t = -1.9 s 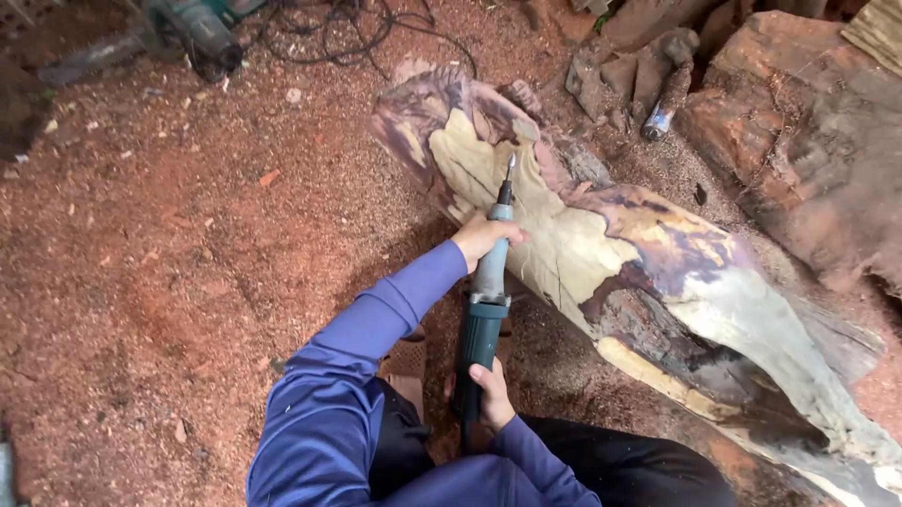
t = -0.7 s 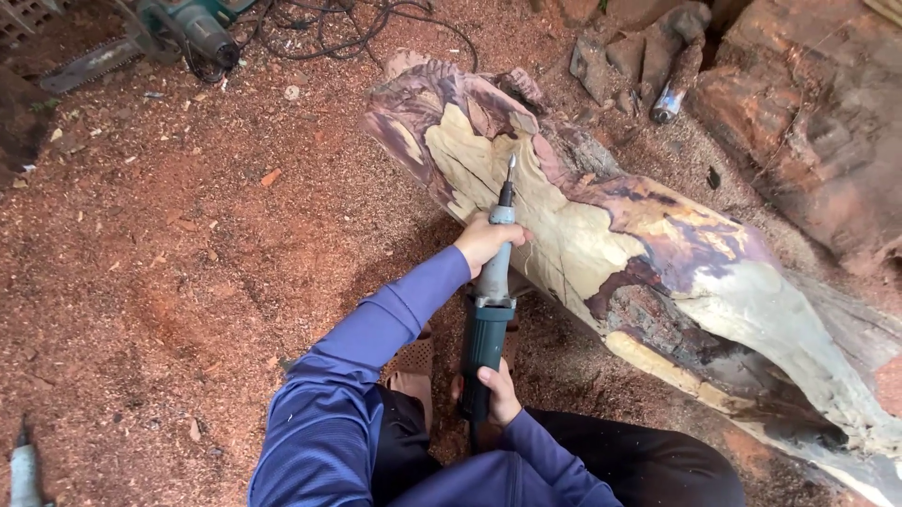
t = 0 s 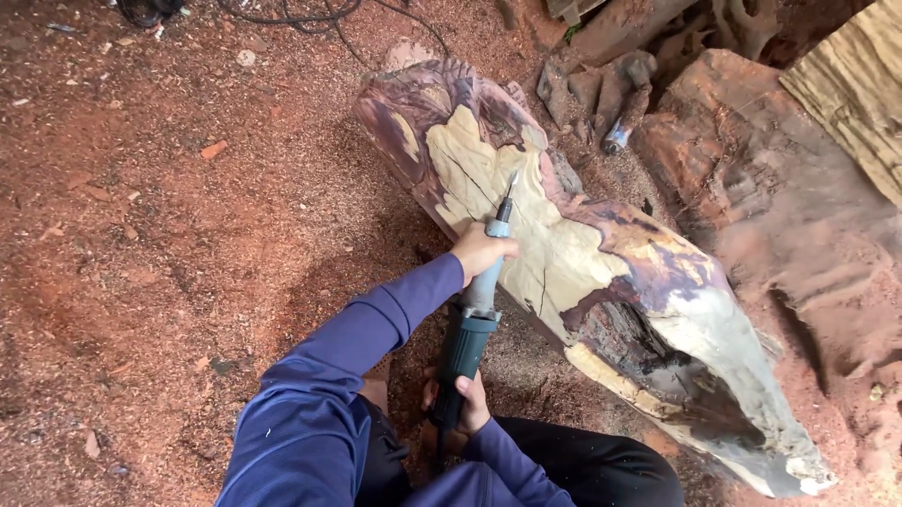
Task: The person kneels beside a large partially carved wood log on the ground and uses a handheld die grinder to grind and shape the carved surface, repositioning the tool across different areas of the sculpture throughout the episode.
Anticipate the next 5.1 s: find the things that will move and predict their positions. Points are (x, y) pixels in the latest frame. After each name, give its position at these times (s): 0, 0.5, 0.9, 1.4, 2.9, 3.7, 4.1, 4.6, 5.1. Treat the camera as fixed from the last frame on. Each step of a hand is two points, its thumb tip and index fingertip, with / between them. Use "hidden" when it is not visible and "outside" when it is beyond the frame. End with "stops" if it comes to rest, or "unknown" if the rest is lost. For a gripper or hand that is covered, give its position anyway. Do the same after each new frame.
teal and grey die grinder: (475, 320) (475, 322) (475, 322) (475, 323) (507, 336) (520, 335) (530, 337) (538, 341) (540, 340)
left hand: (511, 250)/(509, 247) (511, 254)/(508, 250) (511, 252)/(508, 249) (509, 255)/(507, 252) (541, 245)/(534, 252) (535, 253)/(541, 249) (541, 254)/(544, 248) (544, 256)/(553, 253) (543, 255)/(552, 250)
right hand: (461, 382)/(445, 353) (460, 384)/(446, 352) (460, 383)/(445, 352) (461, 383)/(445, 353) (487, 425)/(537, 360) (506, 423)/(543, 354) (520, 426)/(556, 357) (536, 436)/(565, 359) (536, 436)/(568, 360)

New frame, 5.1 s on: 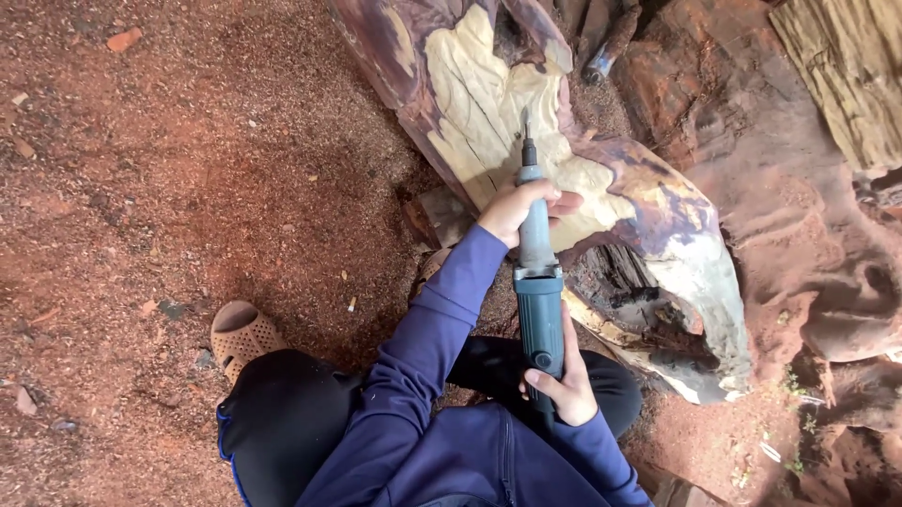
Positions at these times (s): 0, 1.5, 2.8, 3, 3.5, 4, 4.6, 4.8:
teal and grey die grinder: (538, 284) (574, 289) (595, 300) (592, 303) (619, 245) (619, 246) (624, 251) (630, 248)
left hand: (551, 194)/(558, 189) (567, 198)/(574, 197) (586, 207)/(603, 202) (587, 210)/(603, 194) (594, 145)/(613, 149) (591, 150)/(584, 161) (587, 160)/(589, 164) (587, 160)/(598, 161)
right hand: (531, 379)/(564, 305) (589, 390)/(608, 305) (613, 408)/(633, 320) (605, 425)/(644, 331) (646, 368)/(674, 282) (654, 369)/(674, 282) (676, 373)/(683, 282) (692, 373)/(694, 285)

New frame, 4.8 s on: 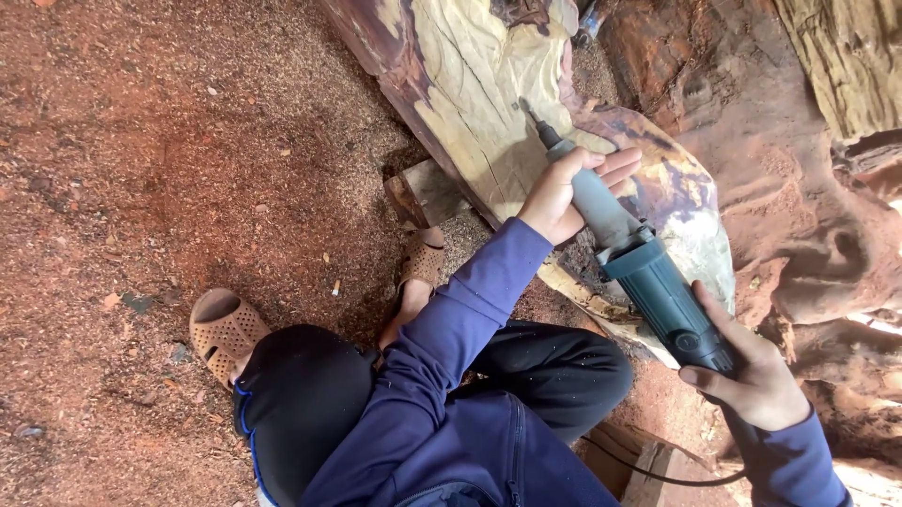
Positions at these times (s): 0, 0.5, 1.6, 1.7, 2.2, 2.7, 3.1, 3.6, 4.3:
teal and grey die grinder: (634, 258) (645, 259) (647, 246) (646, 242) (647, 261) (643, 248) (641, 260) (640, 271) (639, 275)
left hand: (594, 161)/(605, 164) (601, 163)/(610, 166) (617, 144)/(614, 147) (614, 138)/(617, 145) (602, 169)/(600, 177) (604, 152)/(611, 151) (600, 167)/(603, 176) (607, 174)/(602, 186) (602, 180)/(607, 191)
right hand: (688, 383)/(696, 296) (709, 381)/(711, 289) (698, 365)/(706, 279) (693, 360)/(702, 274) (708, 380)/(710, 290) (697, 367)/(701, 282) (702, 374)/(699, 287) (688, 388)/(696, 306) (687, 394)/(693, 311)

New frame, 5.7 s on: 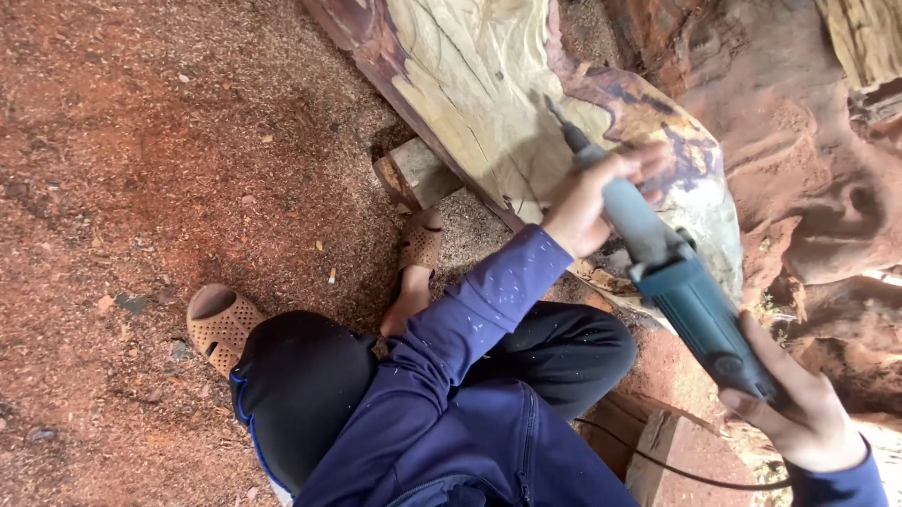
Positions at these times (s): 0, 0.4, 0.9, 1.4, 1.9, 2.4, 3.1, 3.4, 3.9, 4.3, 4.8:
teal and grey die grinder: (668, 275) (652, 248) (636, 277) (556, 246) (568, 250) (587, 255) (623, 264) (638, 266) (643, 267) (664, 296) (697, 290)
left hand: (642, 164)/(659, 152) (610, 147)/(613, 144) (618, 160)/(633, 155) (574, 128)/(594, 125) (568, 138)/(595, 129) (576, 146)/(587, 142) (599, 154)/(631, 138) (610, 157)/(638, 142) (611, 159)/(641, 143) (670, 164)/(690, 154) (694, 138)/(683, 148)
right hand: (730, 407)/(745, 323) (711, 395)/(725, 293) (674, 401)/(695, 328) (549, 363)/(590, 300) (568, 372)/(609, 295) (603, 386)/(634, 302) (652, 409)/(679, 313) (678, 419)/(697, 317) (687, 422)/(711, 317) (675, 460)/(720, 365) (683, 406)/(769, 349)

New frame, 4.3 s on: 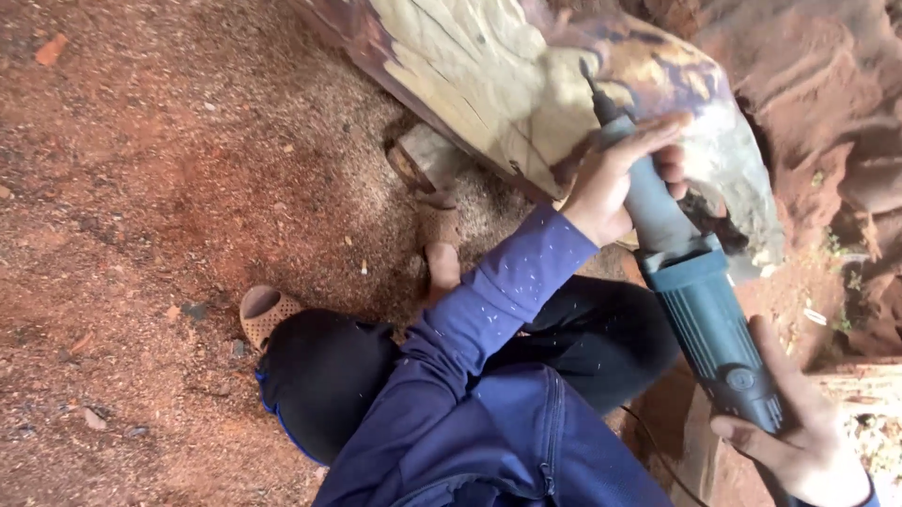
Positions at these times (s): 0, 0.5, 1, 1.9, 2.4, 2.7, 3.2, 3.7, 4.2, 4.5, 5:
teal and grey die grinder: (685, 269) (714, 259) (687, 210) (681, 202) (681, 202) (680, 203) (680, 207) (680, 202) (686, 197) stops
left hand: (668, 133)/(690, 119) (686, 104)/(678, 115) (646, 94)/(630, 106) (635, 91)/(622, 97) stops
right hand: (721, 437)/(759, 333) (717, 381)/(803, 312) (746, 374)/(827, 325) (738, 359)/(824, 309) (735, 357)/(819, 313) (730, 357)/(819, 310) (733, 362)/(818, 315) (726, 356)/(813, 319) (740, 355)/(840, 306) (758, 353)/(853, 295) (748, 352)/(848, 297)

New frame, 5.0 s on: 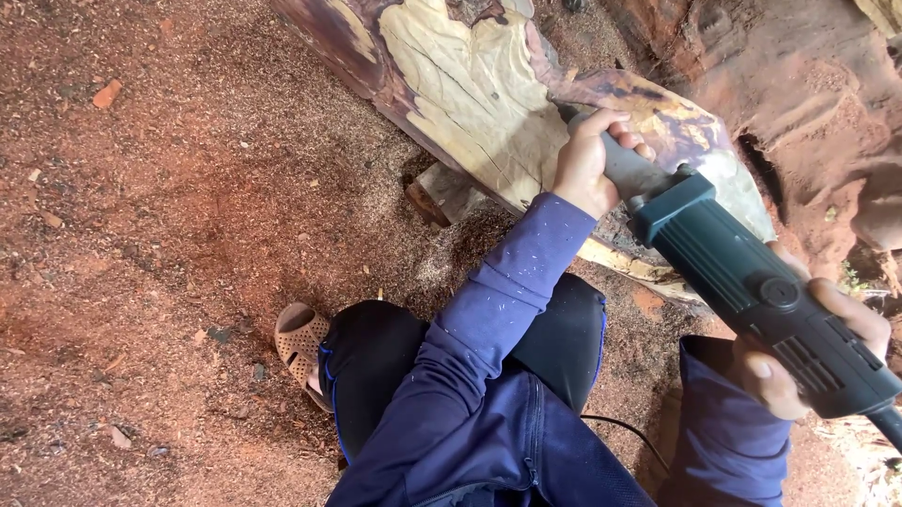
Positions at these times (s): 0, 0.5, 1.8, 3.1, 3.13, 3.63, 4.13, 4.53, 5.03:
teal and grey die grinder: (675, 207) (675, 213) (668, 227) (682, 213) (682, 213) (694, 199) (689, 209) (681, 220) (678, 224)
right hand: (743, 358)/(832, 298) (747, 366)/(827, 305) (726, 373)/(803, 323) (750, 368)/(843, 321) (752, 370)/(846, 321) (792, 352)/(848, 297) (780, 359)/(856, 297) (749, 362)/(835, 318) (747, 345)/(797, 311)

